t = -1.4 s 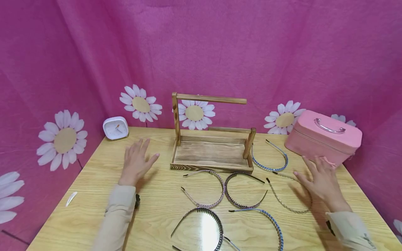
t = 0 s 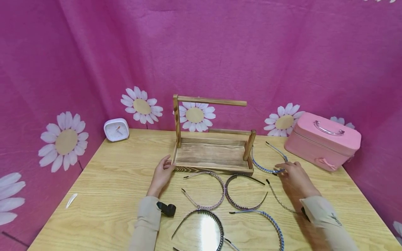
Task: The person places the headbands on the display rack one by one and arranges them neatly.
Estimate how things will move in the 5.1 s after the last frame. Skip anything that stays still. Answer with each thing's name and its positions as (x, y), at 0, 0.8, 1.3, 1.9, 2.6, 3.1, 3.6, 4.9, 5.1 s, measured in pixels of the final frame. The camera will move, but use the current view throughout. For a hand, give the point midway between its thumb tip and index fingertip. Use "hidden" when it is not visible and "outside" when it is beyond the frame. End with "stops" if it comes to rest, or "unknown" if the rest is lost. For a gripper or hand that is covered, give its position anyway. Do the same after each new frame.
blue beaded headband: (274, 171) (274, 167) (272, 155) (276, 140) (279, 133) (274, 119) (264, 107) (199, 106) (192, 107)
right hand: (277, 168) (279, 167) (277, 157) (277, 141) (277, 131) (271, 115) (263, 104) (201, 102) (193, 103)

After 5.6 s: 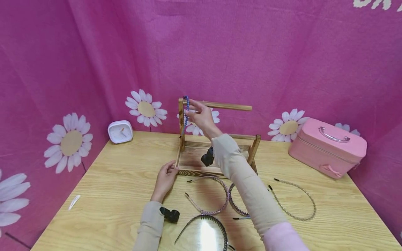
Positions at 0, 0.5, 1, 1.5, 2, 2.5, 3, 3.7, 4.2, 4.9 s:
thin gold headband: (315, 207) (315, 207) (315, 207) (315, 207) (315, 207) (315, 207) (315, 207) (313, 202) (314, 200) (312, 190)
right hand: (190, 106) (199, 116) (217, 145) (249, 173) (282, 194) (308, 203) (309, 211) (310, 206) (311, 206) (313, 195)

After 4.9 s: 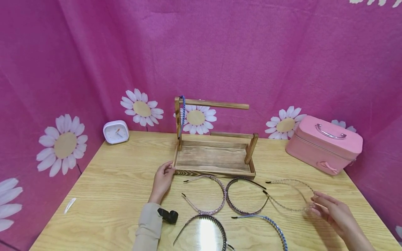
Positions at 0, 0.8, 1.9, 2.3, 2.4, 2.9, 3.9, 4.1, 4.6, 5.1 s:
thin gold headband: (313, 197) (302, 175) (285, 109) (269, 98) (263, 99) (232, 102) (191, 110) (188, 110) stops
right hand: (311, 192) (303, 172) (284, 106) (269, 93) (262, 93) (233, 97) (194, 104) (192, 104) (189, 105) (202, 114)

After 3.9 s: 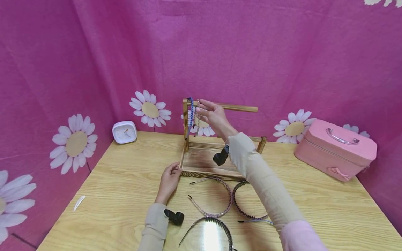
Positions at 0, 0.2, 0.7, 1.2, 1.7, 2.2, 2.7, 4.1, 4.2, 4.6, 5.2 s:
black toothed headband with purple beads: (236, 202) (236, 202) (236, 202) (236, 202) (236, 202) (236, 202) (235, 200) (264, 191) (269, 189) (286, 171) (283, 135)
right hand: (201, 106) (199, 105) (197, 107) (210, 116) (229, 137) (240, 179) (235, 201) (262, 186) (266, 183) (286, 168) (284, 134)

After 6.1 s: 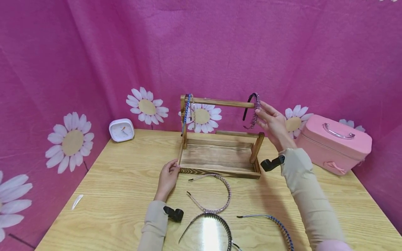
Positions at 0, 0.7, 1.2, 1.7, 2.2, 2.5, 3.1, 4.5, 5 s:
black toothed headband with purple beads: (256, 107) (228, 108) (206, 109) (198, 109) stops
right hand: (257, 106) (230, 106) (210, 107) (202, 105) (204, 111) (210, 128) (232, 170) unknown

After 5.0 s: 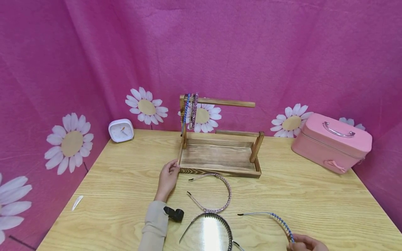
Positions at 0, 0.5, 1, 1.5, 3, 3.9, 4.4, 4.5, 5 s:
blue beaded headband: hidden hidden (307, 200) (302, 165) (276, 109) (225, 108) (207, 108) (205, 110) (201, 110)

